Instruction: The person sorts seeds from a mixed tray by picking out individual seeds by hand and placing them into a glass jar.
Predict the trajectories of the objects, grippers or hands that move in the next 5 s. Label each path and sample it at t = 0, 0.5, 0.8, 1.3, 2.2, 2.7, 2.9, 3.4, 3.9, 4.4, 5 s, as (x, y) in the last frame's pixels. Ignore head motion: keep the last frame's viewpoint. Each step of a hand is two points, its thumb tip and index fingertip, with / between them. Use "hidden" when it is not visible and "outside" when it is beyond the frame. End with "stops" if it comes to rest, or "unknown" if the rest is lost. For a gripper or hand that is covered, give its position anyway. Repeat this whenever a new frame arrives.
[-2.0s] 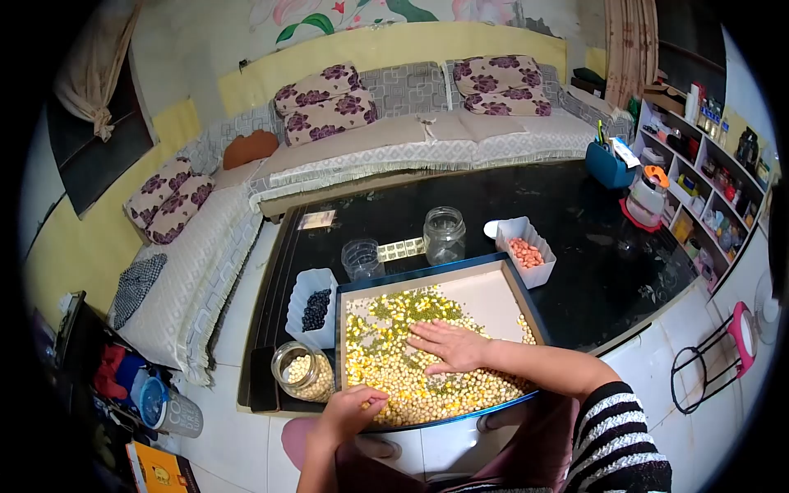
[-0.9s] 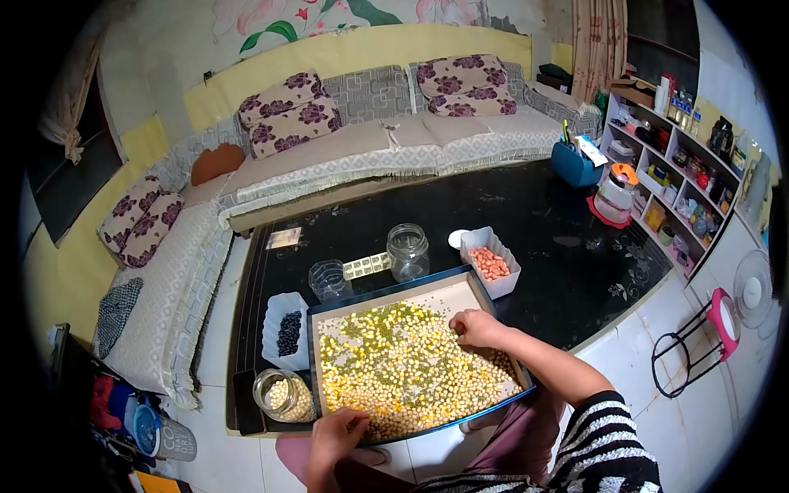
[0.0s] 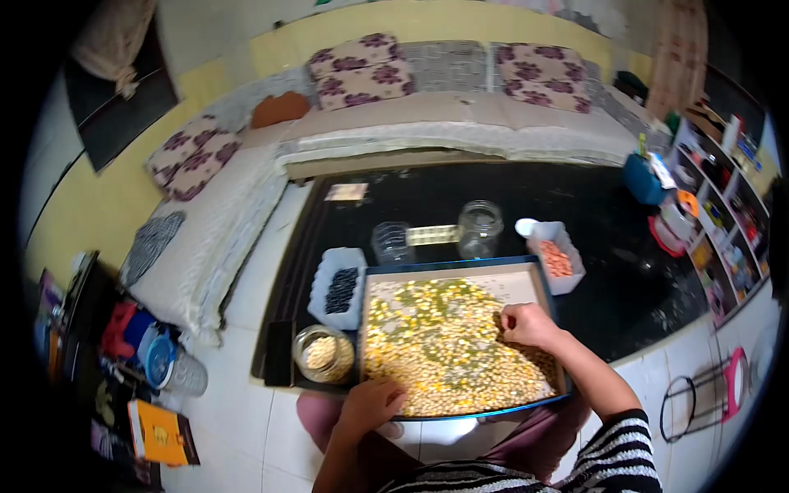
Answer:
pale yellow soybean: (504, 323) (323, 342) hidden hidden hidden hidden hidden hidden hidden hidden hidden
pale yellow soybean: hidden hidden hidden hidden hidden hidden hidden hidden (489, 301) (384, 319) hidden
right hand: (506, 333)/(509, 328) (333, 339)/(326, 337) (363, 334)/(353, 325) (502, 305)/(498, 299) (426, 309)/(425, 307) (354, 333)/(347, 324) (451, 305)/(449, 299) (496, 306)/(494, 298) (492, 307)/(491, 301) (392, 319)/(385, 316) (427, 306)/(425, 305)

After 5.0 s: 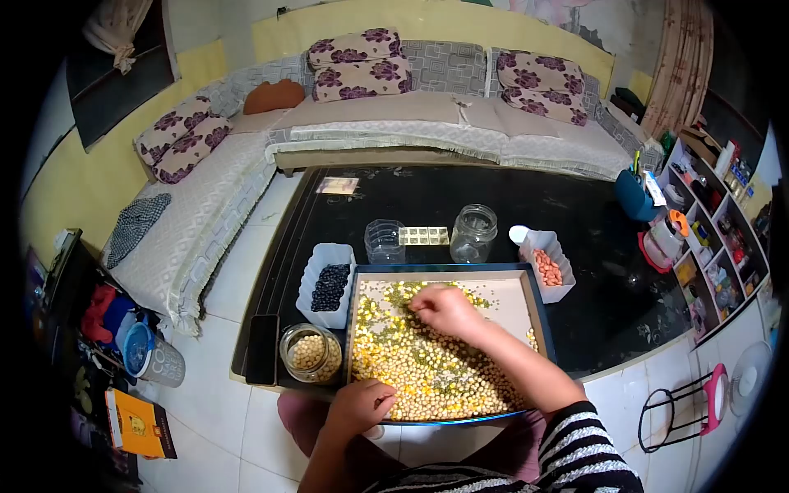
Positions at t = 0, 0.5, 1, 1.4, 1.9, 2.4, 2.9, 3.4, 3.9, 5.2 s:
pale yellow soybean: hidden hidden hidden (468, 297) (307, 340) hidden hidden hidden hidden hidden
pale yellow soybean: hidden hidden hidden hidden hidden hidden hidden (437, 298) (304, 342) hidden
right hand: (420, 309)/(418, 307) (474, 307)/(474, 304) (466, 303)/(465, 298) (469, 302)/(471, 297) (317, 335)/(309, 331) (444, 302)/(442, 296) (454, 306)/(454, 298) (439, 299)/(435, 293) (318, 342)/(308, 338) (452, 313)/(447, 308)

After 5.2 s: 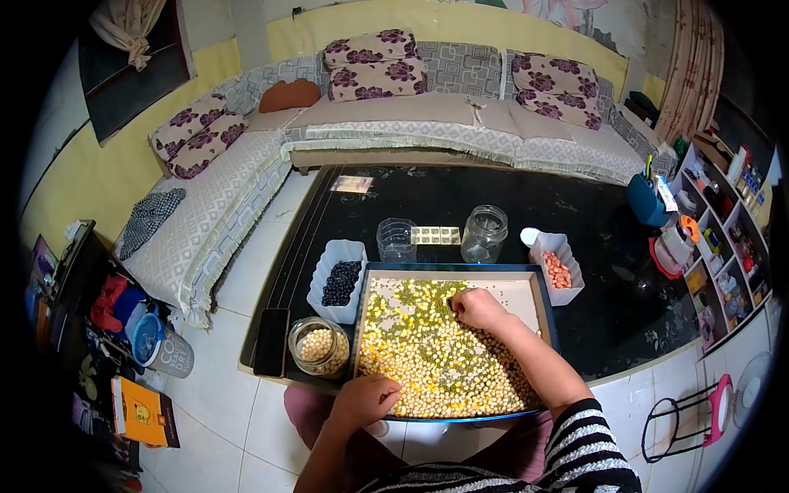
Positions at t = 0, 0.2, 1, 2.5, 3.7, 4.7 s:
right hand: (460, 313)/(456, 308) (445, 306)/(441, 301) (439, 320)/(433, 310) (473, 317)/(473, 313) (354, 328)/(354, 325) (482, 322)/(480, 313)

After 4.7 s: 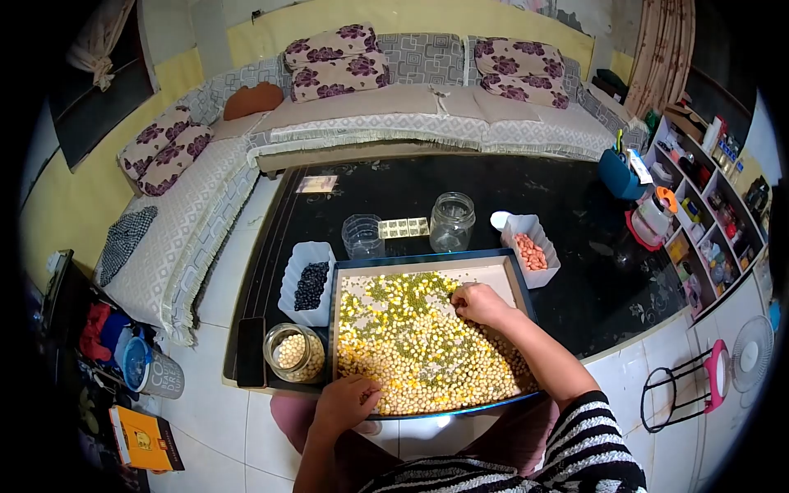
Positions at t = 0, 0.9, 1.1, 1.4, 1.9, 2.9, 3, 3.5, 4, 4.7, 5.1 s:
pale yellow soybean: hidden (441, 303) (432, 303) (326, 327) hidden hidden hidden hidden hidden hidden hidden
pale yellow soybean: hidden hidden hidden hidden hidden (449, 292) (449, 294) (318, 325) hidden hidden hidden
right hand: (459, 311)/(455, 302) (446, 310)/(442, 305) (436, 310)/(436, 307) (331, 327)/(330, 324) (390, 319)/(386, 315) (452, 300)/(450, 295) (453, 302)/(451, 299) (325, 322)/(321, 319) (385, 308)/(384, 308) (440, 295)/(438, 290) (434, 299)/(429, 295)

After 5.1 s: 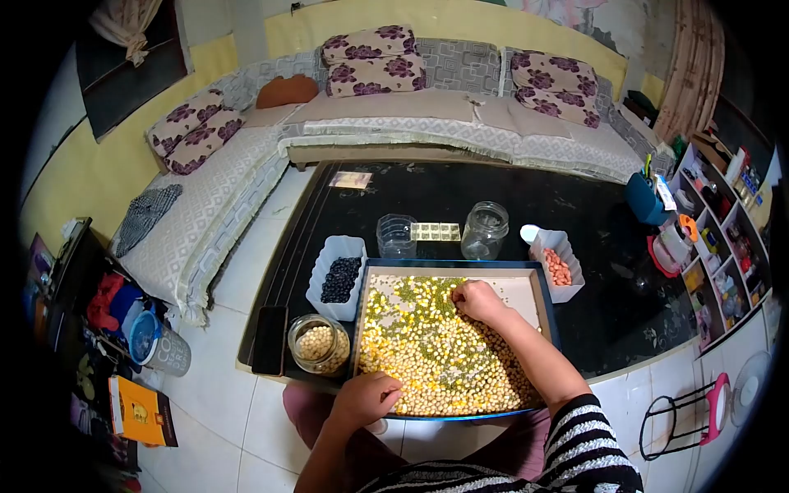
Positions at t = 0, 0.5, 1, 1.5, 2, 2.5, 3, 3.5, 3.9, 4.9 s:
pale yellow soybean: (455, 298) (348, 313) hidden hidden hidden hidden hidden hidden hidden hidden
pale yellow soybean: hidden hidden hidden hidden hidden (457, 305) (404, 302) hidden hidden hidden
right hand: (461, 304)/(456, 300) (354, 311)/(348, 309) (414, 316)/(410, 310) (469, 321)/(467, 313) (473, 315)/(469, 311) (463, 311)/(460, 307) (411, 306)/(408, 304) (370, 329)/(364, 323) (482, 325)/(479, 318) (475, 316)/(473, 312)

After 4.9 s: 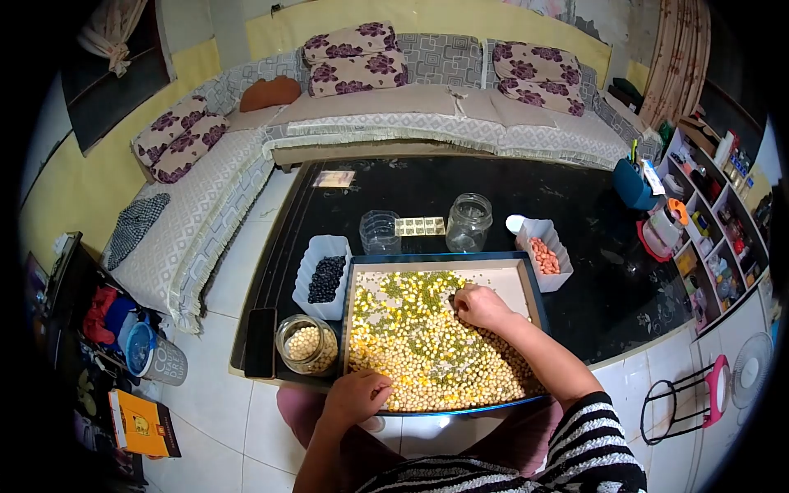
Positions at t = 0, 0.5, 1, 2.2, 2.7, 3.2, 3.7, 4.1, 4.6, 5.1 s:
pale yellow soybean: hidden (445, 304) (299, 336) hidden hidden hidden hidden hidden hidden hidden
pale yellow soybean: hidden hidden hidden hidden (444, 298) (304, 336) hidden hidden hidden hidden
pale yellow soybean: hidden hidden hidden hidden hidden hidden hidden hidden (439, 304) (348, 312)
right hand: (463, 309)/(460, 305) (454, 311)/(452, 306) (308, 332)/(300, 329) (455, 308)/(452, 303) (451, 308)/(449, 304) (310, 333)/(305, 327) (459, 287)/(459, 281) (451, 295)/(450, 290) (445, 311)/(441, 307) (353, 313)/(353, 310)

